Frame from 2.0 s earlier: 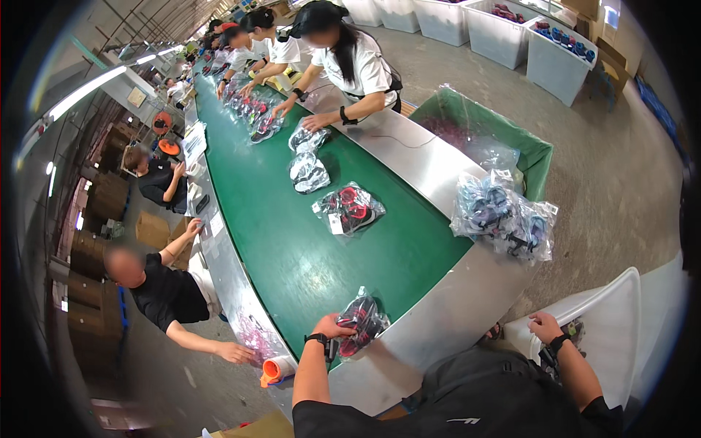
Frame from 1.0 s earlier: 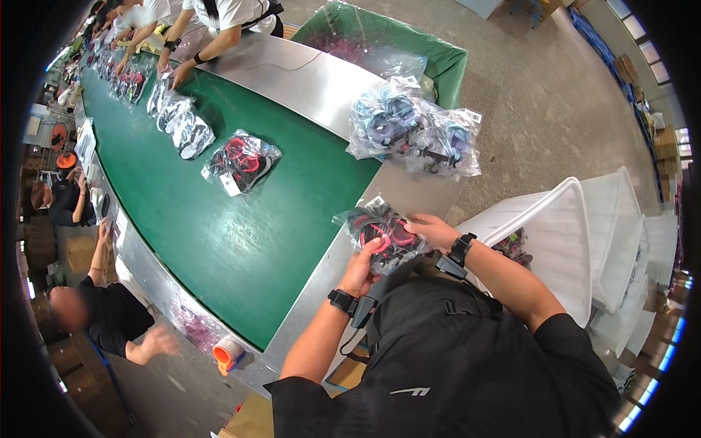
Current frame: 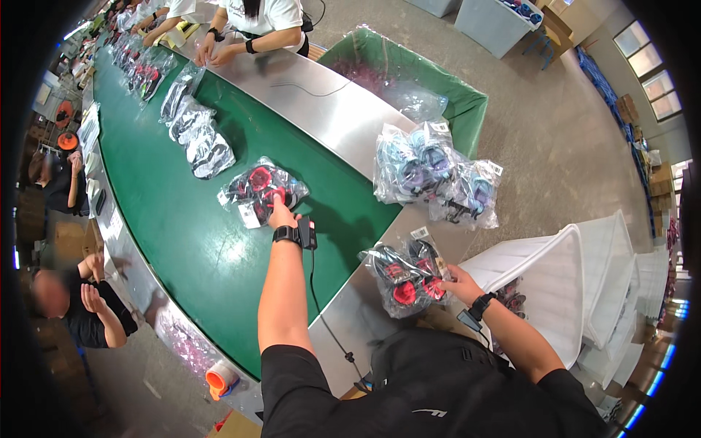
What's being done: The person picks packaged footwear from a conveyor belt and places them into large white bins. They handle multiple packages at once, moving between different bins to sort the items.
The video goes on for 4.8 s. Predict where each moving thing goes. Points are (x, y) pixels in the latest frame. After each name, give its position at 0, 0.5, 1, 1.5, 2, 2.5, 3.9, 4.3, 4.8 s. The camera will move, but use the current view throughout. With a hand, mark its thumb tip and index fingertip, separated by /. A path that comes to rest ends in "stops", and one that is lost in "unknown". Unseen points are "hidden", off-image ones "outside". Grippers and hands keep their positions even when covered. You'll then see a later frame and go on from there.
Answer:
bagged black and red shoes: (407, 275) (407, 281) (409, 276) (406, 272) (405, 274) (403, 274) (409, 274) (414, 268) (422, 278)
bagged black and red shoes with white label: (263, 191) (266, 200) (319, 283) (347, 299) (346, 293) (347, 293) (359, 300) (365, 304) (365, 304)
bagged black and red shoes with white soles: (209, 153) (209, 153) (209, 153) (209, 153) (209, 153) (209, 153) (209, 153) (209, 153) (236, 182)
left hand: (278, 191)/(280, 205) (266, 216)/(267, 216) (310, 309)/(301, 288) (328, 321)/(317, 293) (328, 324)/(318, 300) (328, 327)/(321, 306) (345, 315)/(335, 294) (303, 277)/(298, 268) (263, 217)/(246, 191)
right hand: (439, 284)/(440, 266) (440, 292)/(440, 277) (442, 284)/(436, 269) (438, 288)/(435, 264) (432, 296)/(430, 271) (427, 302)/(428, 269) (431, 283)/(425, 270) (439, 280)/(438, 264) (448, 289)/(446, 278)

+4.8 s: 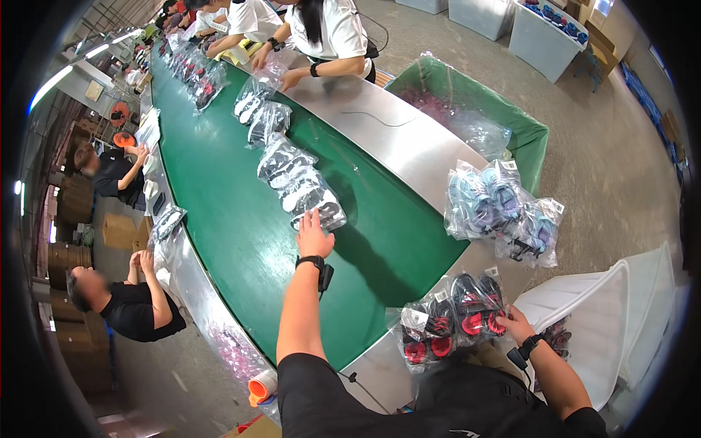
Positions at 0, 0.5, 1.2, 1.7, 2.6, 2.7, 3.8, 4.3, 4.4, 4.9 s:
bagged black and red shoes: (478, 307) (479, 308) (474, 302) (461, 292) (453, 251) (453, 251) hidden hidden hidden hidden
bagged black and red shoes with white soles: (313, 203) (324, 266) (327, 261) (351, 330) (350, 292) (350, 292) hidden hidden hidden hidden
large white plastic bin: (575, 328) (575, 328) (575, 328) (575, 328) (575, 328) (575, 328) (575, 330) (591, 350) (594, 359) (576, 413)
left hand: (329, 236)/(314, 209) (321, 288)/(321, 282) (322, 270)/(313, 265) (326, 348)/(325, 339) (309, 285)/(301, 271) (301, 263)/(289, 251) (569, 288)/(571, 274) (575, 312)/(571, 302) (574, 314)/(570, 305) (572, 321)/(564, 313)
right hand: (499, 319)/(498, 308) (498, 320)/(497, 310) (492, 316)/(493, 305) (475, 307)/(478, 297) (467, 275)/(471, 266) (476, 275)/(480, 268) (509, 362)/(497, 362) (526, 365)/(523, 358) (532, 367)/(530, 361) (525, 422)/(524, 417)

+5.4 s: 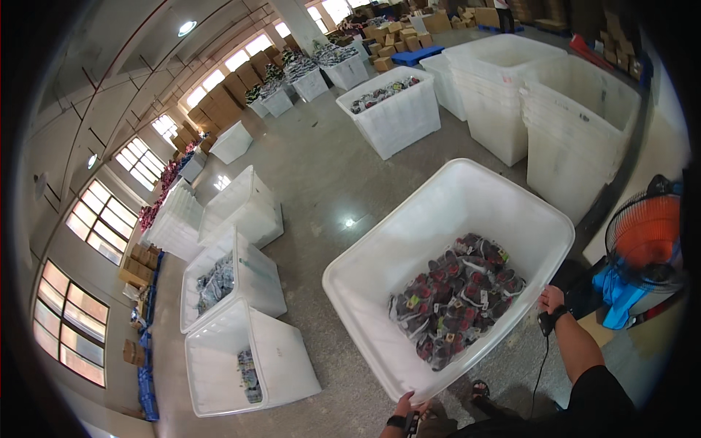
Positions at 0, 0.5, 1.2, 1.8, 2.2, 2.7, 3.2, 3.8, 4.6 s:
large white plastic bin: (449, 279) (472, 212) stops
large white plastic bin: (243, 208) (243, 208) (243, 208) (243, 208) (243, 208) (243, 208) (246, 207) (248, 196) (267, 236)
left hand: (415, 394)/(423, 396) (373, 368)/(375, 366) (322, 352)/(326, 353) (334, 347)/(338, 349) (286, 274)/(288, 277) (298, 257)/(301, 261) (282, 249)/(288, 259) (273, 250)/(276, 260) (294, 242)/(296, 250)
right hand: (547, 281)/(544, 286) (521, 323)/(519, 328) (423, 259)/(425, 262) (380, 206)/(383, 208) (399, 198)/(402, 201) (349, 157)/(351, 159) (297, 169)/(302, 171) (277, 176)/(281, 182) (298, 187)/(303, 191)

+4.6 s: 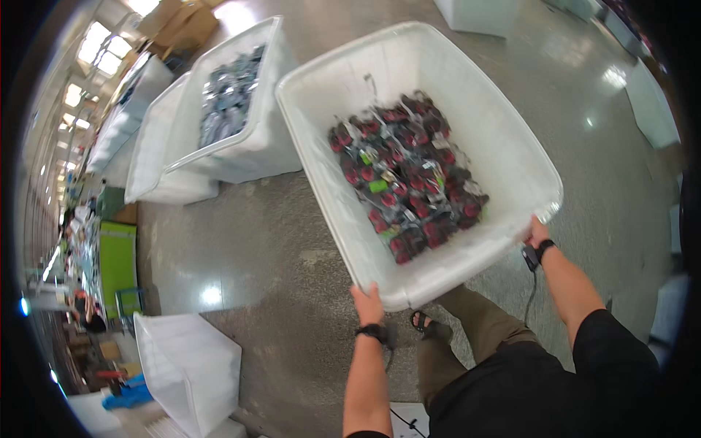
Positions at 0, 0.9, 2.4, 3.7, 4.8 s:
large white plastic bin: (416, 170) (214, 364) (191, 389) (200, 381) (166, 394)
left hand: (375, 285)/(362, 284) (292, 424)/(294, 429) (258, 435)/outside (243, 430)/(247, 435) (176, 411)/(181, 414)
right hand: (532, 213)/(526, 216) (268, 329)/(276, 325) (229, 353)/(237, 350) (223, 326)/(235, 322) (226, 387)/(231, 388)

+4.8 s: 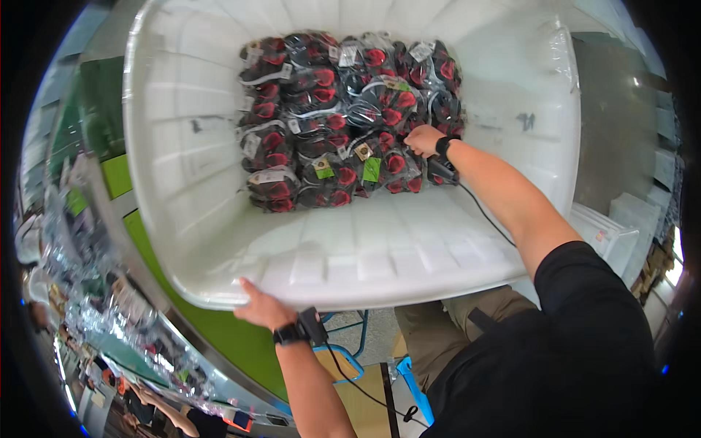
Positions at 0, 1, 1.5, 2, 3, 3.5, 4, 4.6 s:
large white plastic bin: (350, 142) (343, 124) (284, 143) (364, 101) stops
bagged black and red shoes with green tag: (403, 166) (367, 163) (414, 165) (394, 129) (193, 273) (203, 301) (214, 301) (170, 343)
bagged black and red shoes with green tag: (205, 397) (205, 397) (205, 397) (205, 397) (236, 365) (231, 373) (209, 370) (195, 377)
left hand: (244, 275)/(247, 282) (232, 303)/(239, 309) (269, 308)/(263, 325) (344, 260)/(337, 253) (260, 352)/(254, 350) (257, 364)/(248, 355) (234, 361)/(237, 354) (223, 370)/(220, 357)
right hand: (406, 144)/(410, 148) (373, 187)/(388, 175) (402, 190)/(409, 179) (374, 109)/(377, 106) (189, 284)/(171, 266) (200, 301)/(182, 298) (207, 318)/(194, 286) (183, 375)/(144, 341)

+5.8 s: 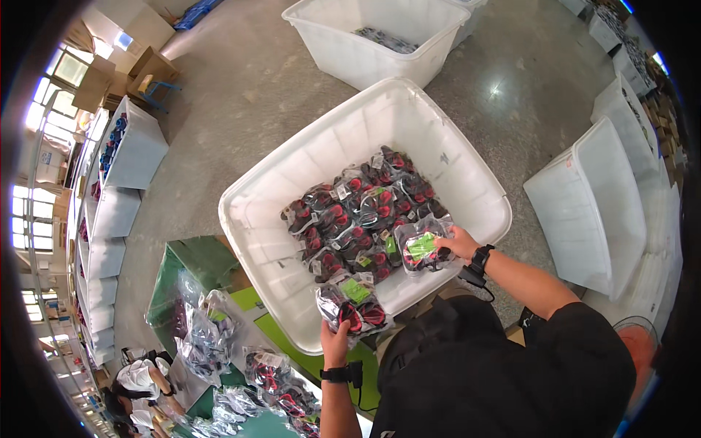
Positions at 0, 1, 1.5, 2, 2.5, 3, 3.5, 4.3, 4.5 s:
bagged black and red shoes with green tag: (424, 244) (403, 194) (385, 213) (385, 213) (385, 213) hidden hidden hidden hidden
bagged black and red shoes with green tag: (353, 307) (346, 353) (366, 299) (405, 179) hidden hidden hidden hidden hidden
bagged black and red shoes with white soles: (249, 410) (249, 410) (249, 410) (249, 410) (249, 410) (249, 410) (270, 404) (331, 436) outside
bagged white-soled shoes with green tag: (271, 414) (271, 414) (271, 414) (271, 414) (271, 414) (271, 414) (277, 406) outside outside
left hand: (347, 322)/(340, 316) (340, 367)/(336, 363) (361, 316)/(362, 311) (348, 366)/(341, 361) (371, 399)/(368, 398) (288, 386)/(284, 391) (287, 386)/(284, 393) (352, 429)/(350, 423) (350, 423)/(347, 420)
right hand: (435, 242)/(444, 233) (415, 183)/(415, 190) (376, 293)/(376, 286) (422, 166)/(417, 171) (421, 217)/(426, 221) (342, 292)/(341, 287) (301, 357)/(292, 335) (328, 390)/(313, 396) (323, 379)/(305, 361)

